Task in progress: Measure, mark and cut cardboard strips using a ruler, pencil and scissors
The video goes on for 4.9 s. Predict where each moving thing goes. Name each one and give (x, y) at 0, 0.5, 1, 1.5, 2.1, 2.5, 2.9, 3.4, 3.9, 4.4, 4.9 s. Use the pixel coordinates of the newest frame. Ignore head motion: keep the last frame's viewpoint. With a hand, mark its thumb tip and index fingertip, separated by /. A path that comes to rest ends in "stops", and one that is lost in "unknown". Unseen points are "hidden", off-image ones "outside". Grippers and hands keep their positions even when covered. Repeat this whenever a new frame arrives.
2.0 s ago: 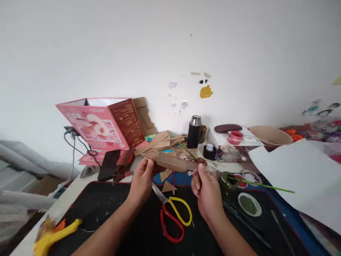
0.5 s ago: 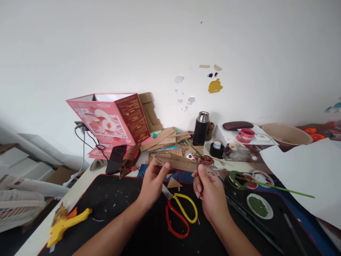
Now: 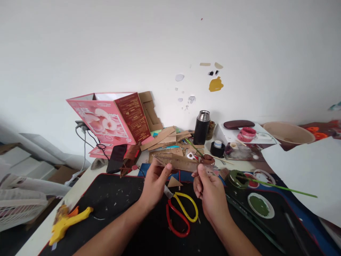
boat-shaped cardboard model: (177, 162) (178, 163) (177, 163) (177, 163) (176, 162) (175, 162) (175, 162) (176, 163) (174, 157) (162, 147) (153, 147)
clear plastic ruler: (186, 166) (186, 166) (186, 166) (186, 166) (185, 165) (185, 165) (185, 166) (185, 166) (189, 163) (192, 162) (190, 161)
left hand: (171, 163)/(170, 161) (172, 163)/(171, 161) (171, 163)/(171, 163) (171, 163)/(170, 165) (171, 165)/(170, 163) (170, 166)/(170, 163) (170, 165)/(169, 163) (174, 167)/(171, 163) (162, 157)/(161, 156) (145, 146)/(145, 146) (139, 143)/(135, 148)
right hand: (200, 163)/(193, 181) (198, 163)/(193, 180) (198, 163)/(192, 181) (198, 163)/(193, 180) (199, 162)/(192, 181) (199, 163)/(192, 180) (199, 162)/(193, 180) (198, 163)/(191, 180) (203, 160)/(196, 179) (208, 160)/(199, 176) (210, 158)/(201, 176)

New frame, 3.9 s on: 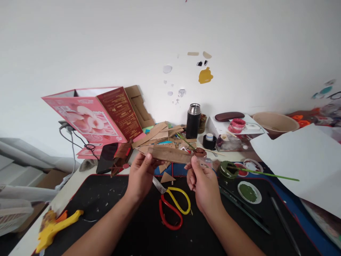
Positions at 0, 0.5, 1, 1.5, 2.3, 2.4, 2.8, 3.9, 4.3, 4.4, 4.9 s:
boat-shaped cardboard model: (164, 154) (153, 144) (143, 144) (140, 145) (136, 145) (136, 145) (136, 145) (136, 146) (123, 139) (117, 137) (125, 142)
clear plastic ruler: (180, 159) (183, 157) (180, 156) (180, 156) (177, 157) (177, 157) (176, 157) (175, 157) (176, 158) (174, 162) (163, 181)
left hand: (151, 154)/(151, 153) (135, 143)/(134, 144) (127, 141)/(123, 146) (124, 141)/(122, 143) (120, 140)/(120, 141) (120, 140)/(120, 141) (119, 141)/(119, 139) (120, 140)/(120, 140) (104, 137)/(102, 142) (97, 136)/(95, 138) (111, 134)/(107, 138)
right hand: (193, 155)/(187, 173) (198, 154)/(190, 171) (200, 152)/(193, 170) (198, 153)/(191, 171) (196, 154)/(189, 173) (196, 154)/(190, 174) (195, 155)/(190, 175) (193, 155)/(188, 173) (194, 154)/(188, 173) (188, 156)/(183, 174) (169, 172)/(171, 187)

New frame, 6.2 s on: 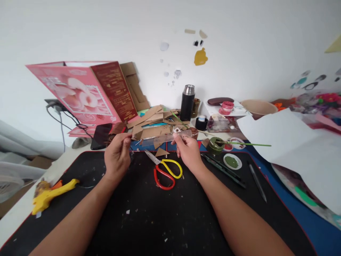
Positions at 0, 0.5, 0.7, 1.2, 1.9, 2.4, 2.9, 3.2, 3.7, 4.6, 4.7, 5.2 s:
boat-shaped cardboard model: (136, 131) (132, 128) (133, 128) (134, 129) (134, 130) (136, 131) (135, 131) (136, 131) (135, 133) (127, 134) (123, 132) (120, 131)
clear plastic ruler: (165, 138) (165, 138) (166, 138) (165, 139) (165, 141) (163, 143) (161, 145) (162, 145) (161, 145) (162, 145) (162, 143) (168, 138)
left hand: (129, 137)/(134, 135) (131, 135)/(131, 130) (135, 136)/(132, 130) (136, 137)/(132, 130) (135, 137)/(134, 132) (136, 139)/(136, 133) (136, 139)/(137, 131) (137, 139)/(137, 132) (136, 139)/(140, 135) (140, 146)/(150, 139) (138, 145)/(149, 139) (136, 144)/(146, 138)
right hand: (173, 132)/(172, 146) (173, 131)/(173, 145) (173, 132)/(172, 146) (171, 133)/(171, 147) (169, 135)/(170, 148) (168, 136)/(170, 150) (165, 138)/(168, 152) (165, 139)/(168, 152) (165, 138)/(168, 152) (166, 138)/(168, 152) (167, 138)/(169, 151) (177, 132)/(176, 144)

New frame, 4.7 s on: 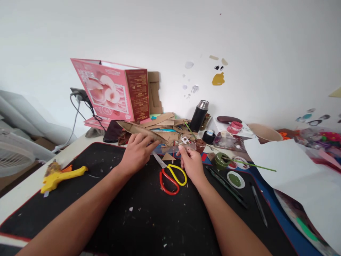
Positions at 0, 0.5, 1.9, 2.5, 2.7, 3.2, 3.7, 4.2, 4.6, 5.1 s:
boat-shaped cardboard model: (141, 131) (138, 130) (132, 128) (124, 151) (121, 161) (144, 151) (147, 135) (141, 143) stops
clear plastic ruler: (173, 149) (178, 144) (176, 146) (160, 168) (165, 162) (159, 167) (159, 168) (160, 165) (141, 172) (138, 178)
left hand: (150, 146)/(161, 142) (149, 144)/(159, 141) (140, 136)/(147, 132) (150, 156)/(157, 152) (157, 165)/(161, 157) (138, 156)/(142, 156) (155, 142)/(157, 137) (153, 174)/(155, 167) (138, 175)/(137, 161) (155, 122)/(152, 119)
right hand: (179, 144)/(178, 157) (189, 140)/(185, 152) (186, 140)/(183, 154) (163, 157)/(167, 170) (163, 157)/(168, 170) (163, 158)/(166, 169) (162, 159)/(168, 170) (160, 161)/(169, 174) (165, 157)/(166, 166) (166, 154)/(172, 168)

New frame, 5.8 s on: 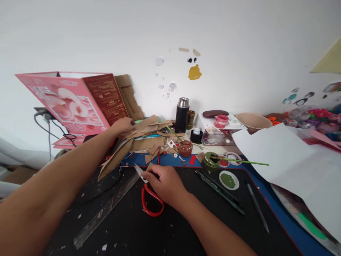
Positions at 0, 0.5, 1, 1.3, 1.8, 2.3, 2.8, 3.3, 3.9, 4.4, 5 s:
rectangular cardboard strip: hidden (128, 113) (137, 159) (145, 171) (144, 187) (136, 178) (136, 183) (140, 203) (137, 165) (111, 147) (106, 147)
left hand: (137, 129)/(134, 127) (130, 120)/(127, 122) (140, 157)/(138, 159) (150, 171)/(149, 169) (153, 170)/(154, 173) (141, 158)/(144, 161) (145, 163)/(147, 167) (155, 188)/(158, 185) (132, 170)/(141, 161) (116, 148)/(118, 158) (111, 148)/(113, 157)
right hand: (141, 173)/(145, 182) (141, 176)/(143, 181) (154, 156)/(162, 173) (158, 151)/(161, 159) (150, 161)/(154, 168) (150, 161)/(155, 172) (159, 151)/(162, 163) (157, 152)/(164, 163) (167, 147)/(171, 154) (147, 164)/(151, 167) (157, 157)/(158, 156)

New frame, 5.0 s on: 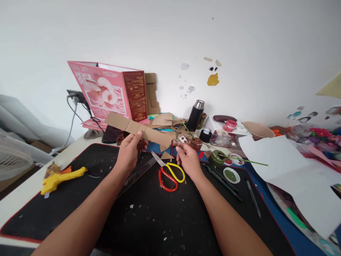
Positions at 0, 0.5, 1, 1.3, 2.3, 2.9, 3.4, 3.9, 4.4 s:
red and yellow scissors: (167, 171) (167, 171) (167, 171) (167, 171) (165, 171) (170, 176) (175, 173) (176, 155) (176, 157)
rectangular cardboard strip: (139, 130) (140, 132) (142, 132) (141, 132) (135, 132) (136, 131) (143, 135) (156, 143) (150, 149)
left hand: (144, 131)/(141, 140) (146, 133)/(143, 142) (147, 134)/(144, 143) (145, 133)/(144, 142) (137, 130)/(137, 140) (137, 130)/(139, 138) (148, 137)/(152, 142) (163, 148)/(164, 153) (161, 151)/(163, 145)
right hand: (175, 146)/(174, 146) (176, 147)/(174, 149) (173, 152)/(173, 143) (166, 157)/(164, 157) (170, 176)/(168, 172) (171, 180)/(170, 177) (172, 166)/(173, 173) (173, 146)/(174, 152) (171, 153)/(175, 156)

